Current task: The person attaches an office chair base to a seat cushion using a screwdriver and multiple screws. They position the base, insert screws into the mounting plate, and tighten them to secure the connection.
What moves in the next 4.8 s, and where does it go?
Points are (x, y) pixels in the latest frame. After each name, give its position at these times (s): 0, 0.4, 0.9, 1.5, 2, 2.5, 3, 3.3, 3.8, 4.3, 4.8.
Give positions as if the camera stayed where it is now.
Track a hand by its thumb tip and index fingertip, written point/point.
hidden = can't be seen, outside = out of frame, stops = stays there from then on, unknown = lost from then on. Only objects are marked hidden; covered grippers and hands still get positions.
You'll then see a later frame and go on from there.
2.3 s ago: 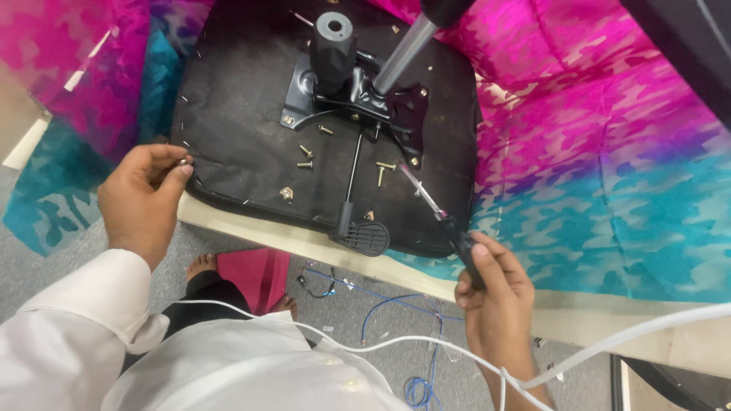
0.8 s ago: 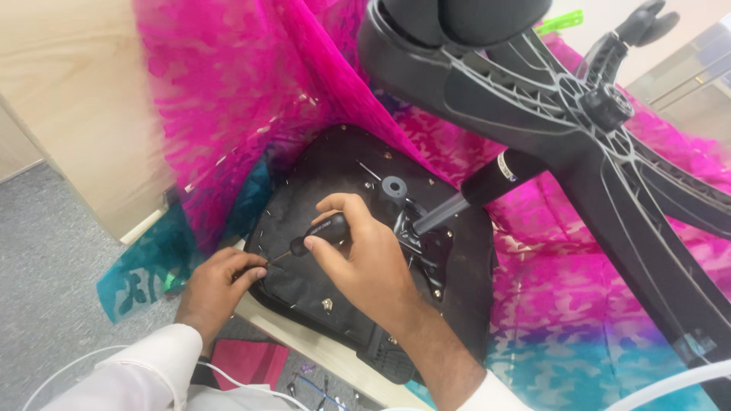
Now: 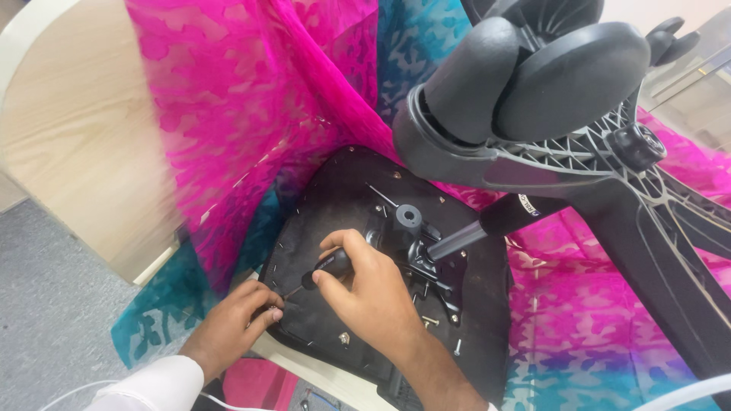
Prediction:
black-handled screwdriver: (321, 271) (329, 284) (311, 278) (288, 279) (271, 288) (270, 290) (257, 295) (265, 282) stops
small metal screw: (278, 304) (271, 307) (275, 315) (278, 315) (276, 318) stops
left hand: (279, 312)/(279, 305) (284, 317)/(278, 298) (282, 320)/(278, 310) stops
right hand: (318, 277)/(326, 249) (325, 292)/(331, 262) (303, 289)/(310, 256) (286, 291)/(281, 257) (270, 303)/(251, 260) (271, 314)/(257, 265) (261, 313)/(238, 264) (266, 299)/(252, 252) (265, 301)/(252, 256) (259, 300)/(248, 251) (260, 296)/(251, 250)

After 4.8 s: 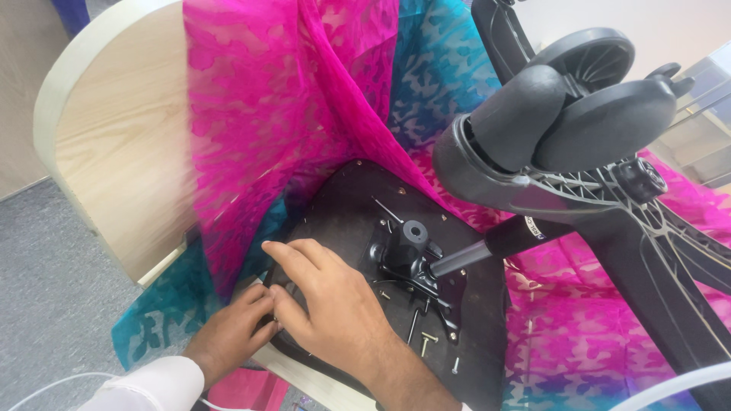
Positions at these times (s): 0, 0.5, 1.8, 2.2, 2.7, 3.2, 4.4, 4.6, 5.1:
right hand: (276, 291)/(269, 246) (273, 290)/(274, 240) (280, 289)/(273, 244) (276, 295)/(273, 249) (277, 292)/(274, 248) (278, 287)/(269, 244) (279, 281)/(267, 241) (278, 282)/(277, 237) (282, 277)/(270, 238)

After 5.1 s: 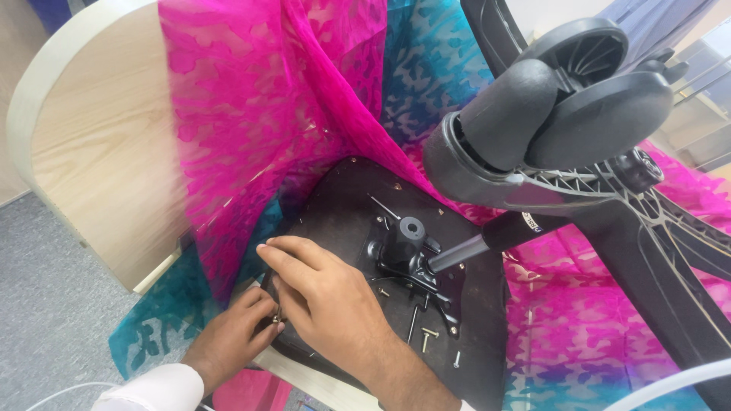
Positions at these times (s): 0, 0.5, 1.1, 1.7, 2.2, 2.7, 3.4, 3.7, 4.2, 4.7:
right hand: (276, 284)/(262, 245) (275, 294)/(268, 258) (277, 298)/(268, 253) (274, 296)/(263, 245) (272, 298)/(261, 254) (273, 294)/(260, 246) (271, 291)/(261, 247) (281, 291)/(269, 240) (277, 296)/(277, 246) (282, 293)/(276, 252)

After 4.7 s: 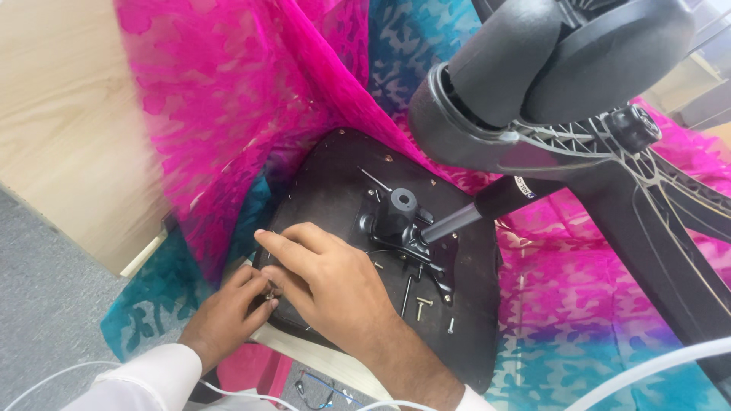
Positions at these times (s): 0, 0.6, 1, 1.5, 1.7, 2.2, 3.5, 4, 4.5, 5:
left hand: (276, 303)/(271, 289) (274, 305)/(272, 287) (271, 305)/(270, 287) (273, 308)/(270, 289) (272, 307)/(270, 289) (274, 307)/(268, 291) (274, 307)/(266, 293) (273, 309)/(260, 303) stops

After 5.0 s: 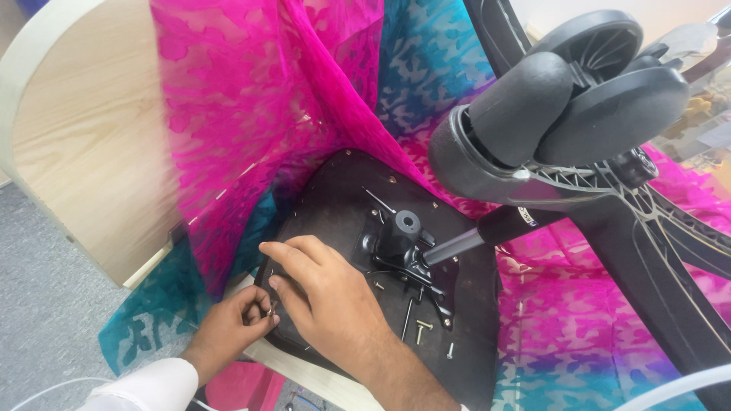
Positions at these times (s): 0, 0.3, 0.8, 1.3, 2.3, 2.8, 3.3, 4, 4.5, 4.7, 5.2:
left hand: (276, 321)/(262, 319) (275, 321)/(262, 319) (276, 320)/(264, 314) (274, 317)/(264, 312) (274, 315)/(265, 308) (275, 316)/(269, 307) stops
right hand: (276, 283)/(266, 249) (276, 280)/(268, 247) (276, 282)/(268, 248) (280, 280)/(272, 245) (280, 278)/(274, 241) (280, 279)/(272, 243) (287, 282)/(275, 230) (269, 285)/(271, 240) (263, 291)/(254, 250) (265, 292)/(258, 245) (266, 289)/(262, 248)

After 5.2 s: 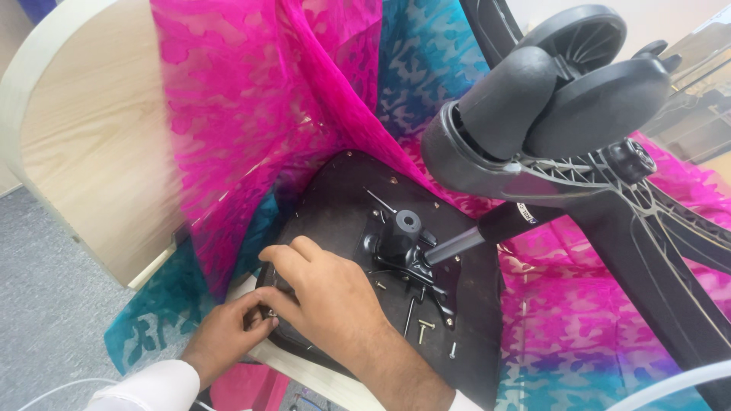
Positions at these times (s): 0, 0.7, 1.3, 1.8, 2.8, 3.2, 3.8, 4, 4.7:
black-handled screwdriver: (275, 280) (272, 277) (273, 276) (273, 277) (272, 277) (275, 272) (277, 272) (285, 268) (279, 274)
right hand: (268, 295)/(263, 253) (271, 292)/(263, 246) (268, 291)/(268, 249) (262, 290)/(260, 252) (269, 292)/(260, 254) (269, 287)/(271, 251) (279, 275)/(265, 241) (275, 284)/(283, 259) (273, 289)/(268, 250)

